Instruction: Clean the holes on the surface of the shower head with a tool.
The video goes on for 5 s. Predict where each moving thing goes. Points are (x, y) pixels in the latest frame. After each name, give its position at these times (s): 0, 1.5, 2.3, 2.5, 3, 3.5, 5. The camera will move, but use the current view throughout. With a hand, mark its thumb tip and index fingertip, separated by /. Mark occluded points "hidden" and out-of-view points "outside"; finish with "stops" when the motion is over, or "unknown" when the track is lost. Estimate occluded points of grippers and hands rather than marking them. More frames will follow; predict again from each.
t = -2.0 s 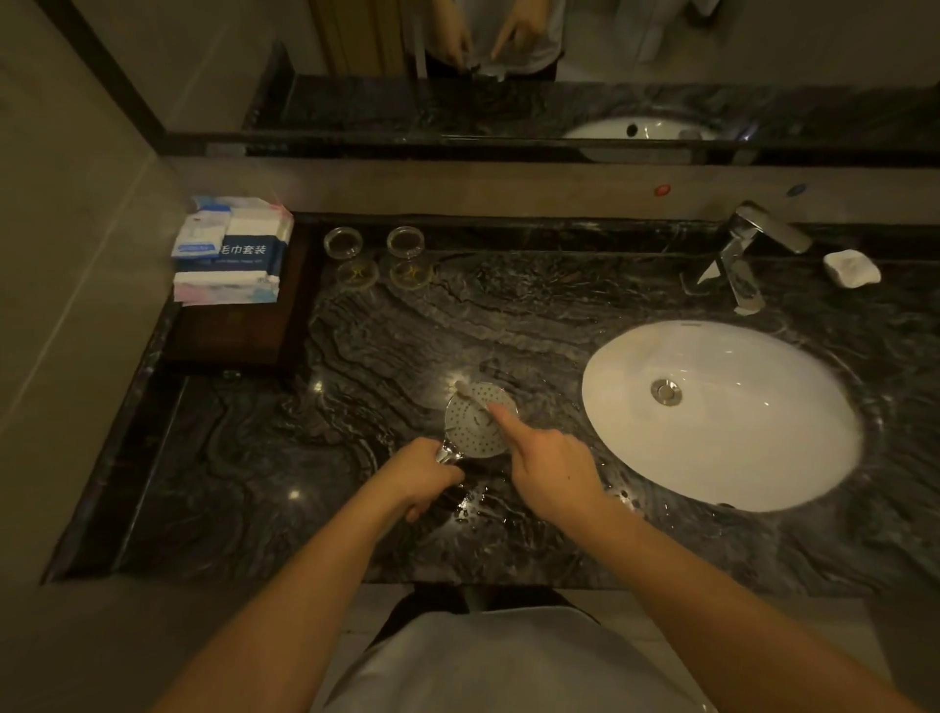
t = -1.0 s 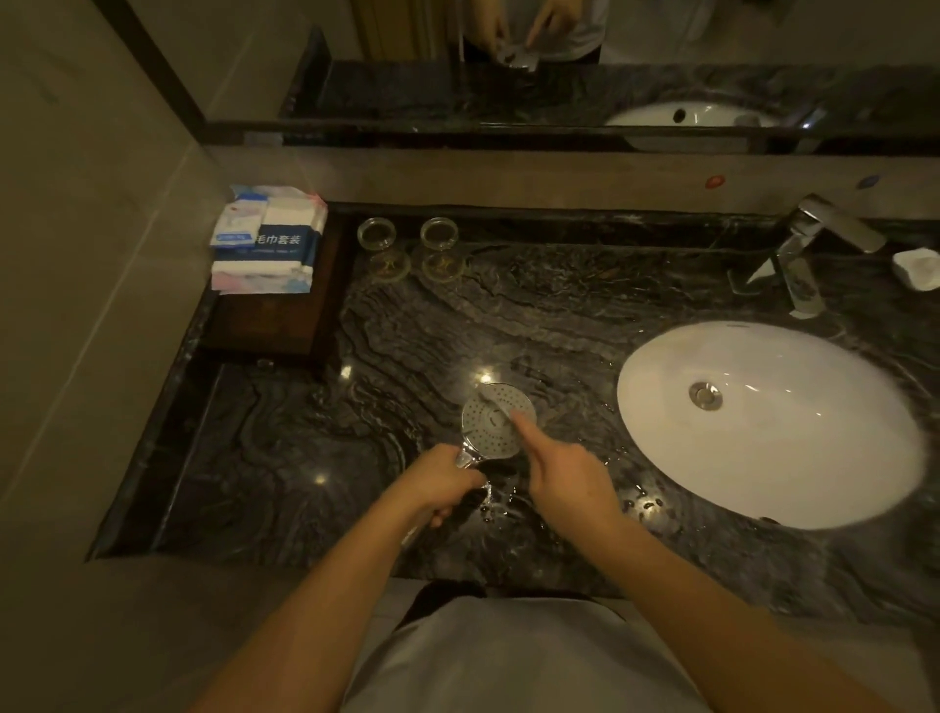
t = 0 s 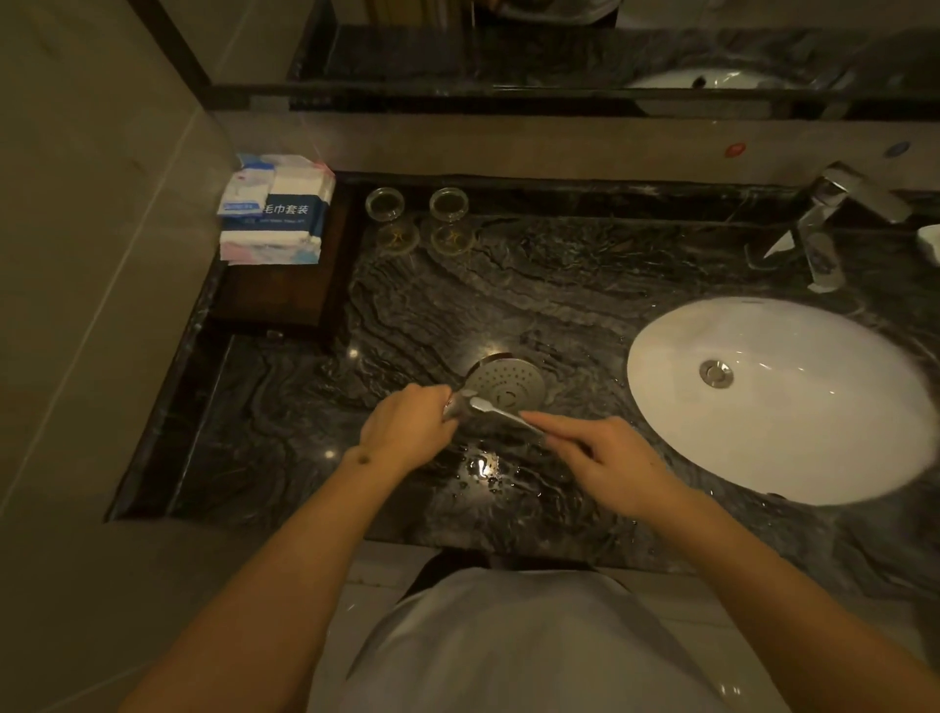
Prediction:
chrome handheld shower head: (493, 387) (480, 353) (492, 401) (489, 397) (488, 391) (490, 391) (479, 347)
gray toothbrush: (515, 419) (515, 377) (512, 383) (507, 381) (509, 381) (516, 377) (553, 343)
left hand: (452, 412)/(443, 417) (508, 402)/(495, 408) (453, 447)/(433, 434) (453, 443)/(435, 431) (456, 437)/(441, 427) (458, 438)/(442, 428) (483, 398)/(477, 401)
right hand: (548, 432)/(518, 406) (540, 404)/(521, 370) (540, 376)/(517, 366) (534, 374)/(512, 365) (532, 381)/(520, 365) (533, 378)/(522, 366) (566, 359)/(559, 363)

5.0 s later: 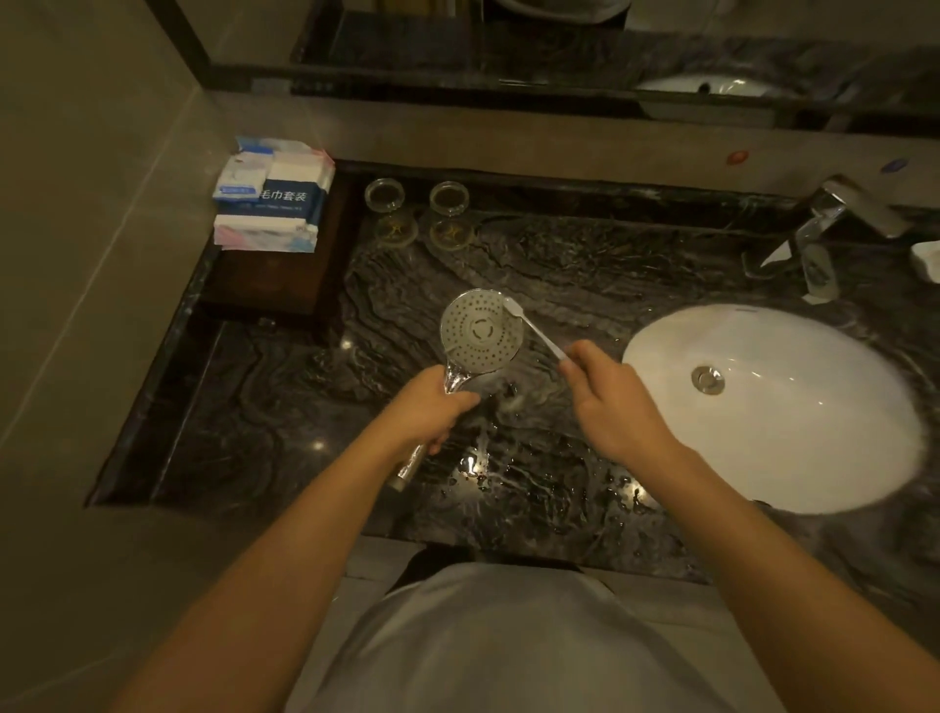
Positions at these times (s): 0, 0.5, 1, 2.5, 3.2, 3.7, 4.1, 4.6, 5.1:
chrome handheld shower head: (474, 344) (474, 354) (473, 361) (466, 360) (454, 354) stops
gray toothbrush: (549, 343) (505, 332) (507, 324) (499, 352) (466, 395) (484, 377) (484, 377) (481, 378) (495, 352)
right hand: (561, 360)/(555, 363) (540, 364)/(511, 317) (536, 364)/(515, 312) (522, 395)/(506, 337) (505, 438)/(479, 376) (516, 424)/(497, 361) (511, 428)/(494, 364) (512, 421)/(490, 362) (523, 399)/(506, 342)

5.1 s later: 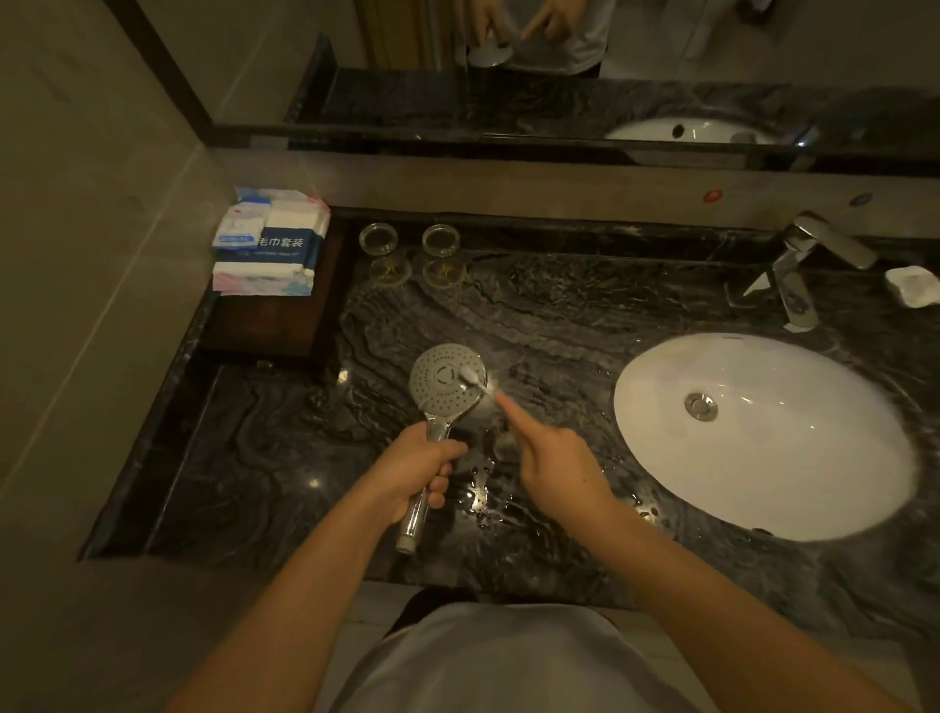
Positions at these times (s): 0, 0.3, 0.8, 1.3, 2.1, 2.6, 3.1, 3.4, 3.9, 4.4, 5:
chrome handheld shower head: (445, 395) (441, 394) (440, 394) (447, 395) (449, 409) (455, 412) (453, 405) (437, 394) (447, 396) (436, 399) (394, 420)
gray toothbrush: (489, 391) (479, 415) (479, 394) (501, 387) (484, 399) (488, 379) (498, 383) (483, 397) (462, 381) (470, 383) (468, 424)
left hand: (465, 448)/(457, 446) (460, 449)/(451, 444) (454, 452)/(445, 444) (455, 455)/(449, 446) (442, 469)/(451, 451) (443, 467)/(452, 447) (440, 456)/(447, 436) (438, 456)/(441, 444) (442, 453)/(449, 440) (437, 456)/(438, 447) (408, 474)/(399, 468)
right hand: (518, 437)/(499, 381) (505, 460)/(488, 401) (507, 435)/(488, 382) (517, 408)/(505, 368) (507, 428)/(488, 386) (509, 408)/(489, 370) (514, 404)/(497, 366) (500, 432)/(486, 383) (488, 427)/(469, 366) (496, 424)/(476, 362) (467, 434)/(476, 447)

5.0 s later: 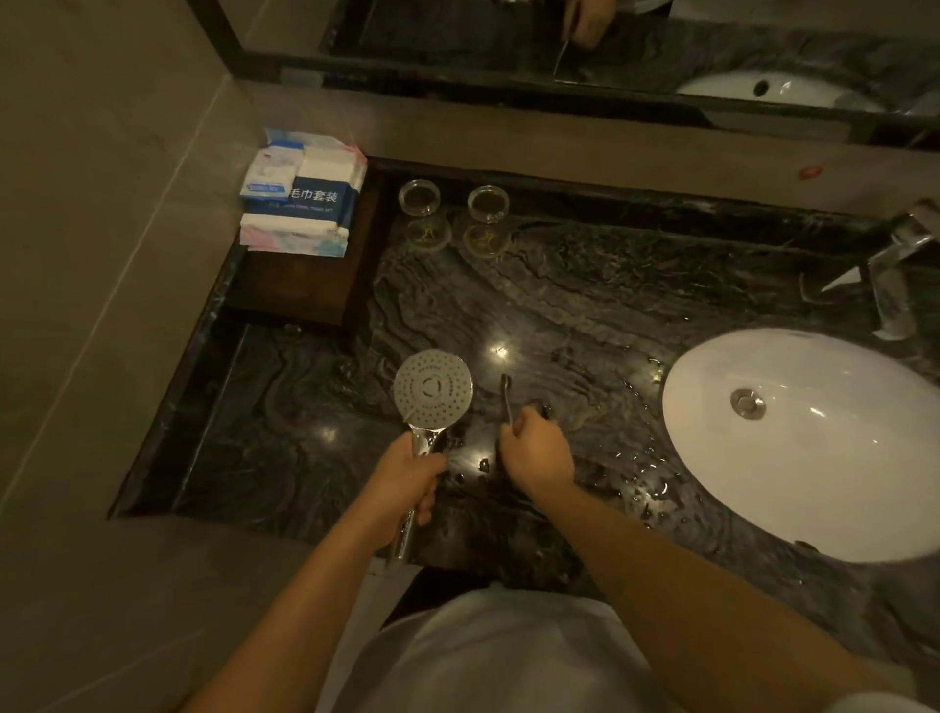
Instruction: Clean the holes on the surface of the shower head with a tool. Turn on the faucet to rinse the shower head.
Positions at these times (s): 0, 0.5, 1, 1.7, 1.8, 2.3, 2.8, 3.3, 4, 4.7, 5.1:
chrome handheld shower head: (432, 404) (426, 415) (560, 427) (886, 627) (890, 617) (859, 485) (862, 436) (857, 408) (863, 385) (852, 380) (845, 369)
gray toothbrush: (508, 412) (491, 424) (494, 436) stops
chrome faucet lever: (928, 218) (928, 218) (928, 218) (928, 218) (928, 218) (928, 218) (928, 218) (913, 234) (894, 233) stops
left hand: (444, 463)/(435, 456) (427, 474)/(426, 465) (542, 486)/(545, 476) (860, 698)/(859, 689) (863, 685)/(864, 679) (861, 550)/(851, 541) (867, 491)/(864, 484) (877, 457)/(877, 453) (881, 432)/(875, 428) (870, 431)/(861, 423) (866, 418)/(857, 410)
right hand: (507, 423)/(514, 437) (482, 431)/(495, 449) (628, 488)/(637, 493) outside outside outside outside (928, 268)/(917, 223) (913, 247)/(897, 209) (918, 240)/(888, 202) (925, 241)/(891, 203)

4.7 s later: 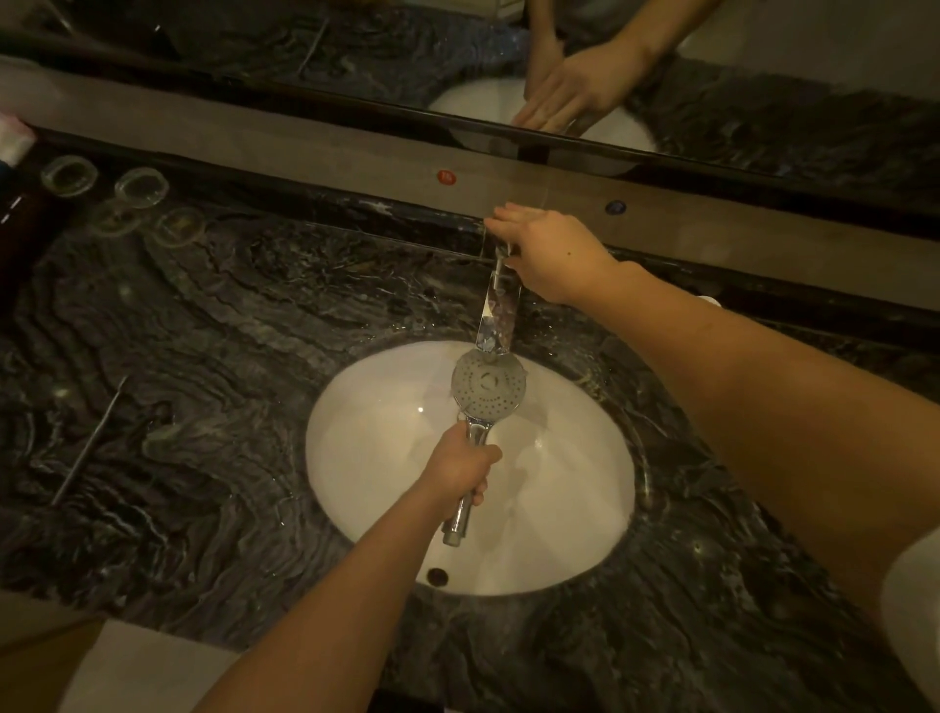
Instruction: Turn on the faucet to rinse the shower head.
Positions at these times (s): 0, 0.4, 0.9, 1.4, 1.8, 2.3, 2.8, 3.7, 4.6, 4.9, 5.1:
chrome handheld shower head: (486, 398) (485, 387) (476, 378) (442, 348) (416, 339) (402, 362) (440, 358) (495, 379) (398, 370) (370, 377) (413, 386)
left hand: (495, 454)/(486, 445) (497, 440)/(488, 431) (490, 429)/(484, 421) (484, 372)/(479, 370) (474, 347)/(467, 341) (458, 354)/(464, 355) (494, 371)/(498, 367) (534, 410)/(504, 425) (433, 325)/(445, 320) (430, 352)/(432, 354) (440, 402)/(440, 415)

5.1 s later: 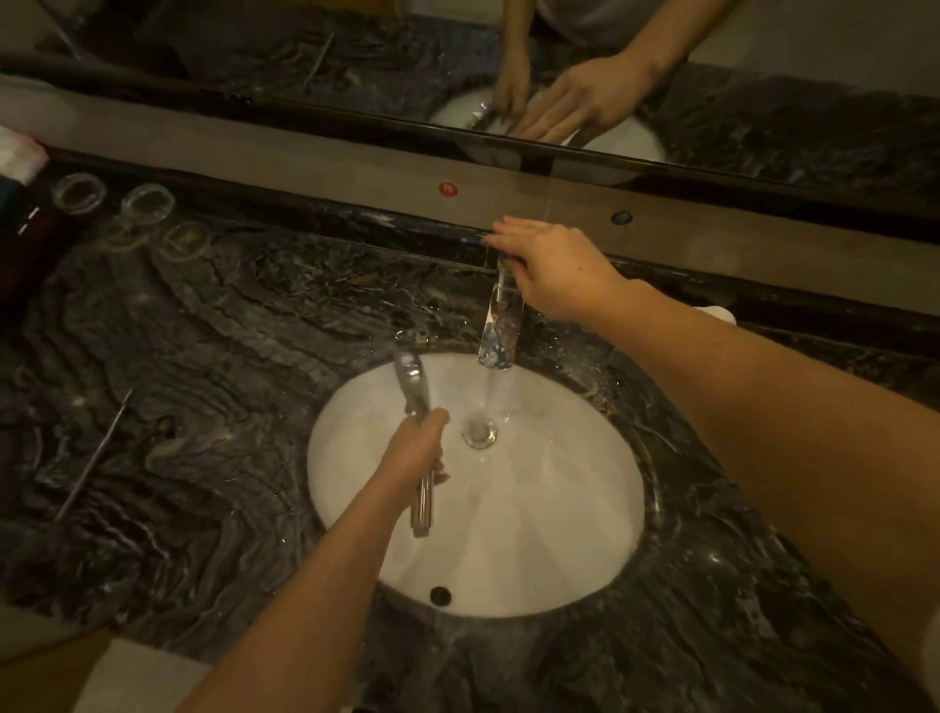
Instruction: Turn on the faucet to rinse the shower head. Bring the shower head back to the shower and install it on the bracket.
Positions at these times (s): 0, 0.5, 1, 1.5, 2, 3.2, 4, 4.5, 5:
chrome handheld shower head: (416, 400) (475, 413) (491, 396) (492, 388) (489, 390) (358, 401) outside hidden hidden
chrome faucet lever: (517, 254) (519, 256) (520, 256) (520, 255) (519, 255) (542, 265) (542, 265) hidden hidden
left hand: (443, 417)/(443, 430) (479, 450)/(462, 446) (493, 427)/(473, 423) (491, 420)/(475, 418) (487, 422)/(471, 423) (380, 443)/(367, 437) outside unknown
right hand: (512, 257)/(487, 231) (513, 260)/(487, 232) (516, 260)/(488, 232) (513, 259)/(488, 230) (512, 259)/(488, 233) (480, 358)/(471, 301) outside unknown

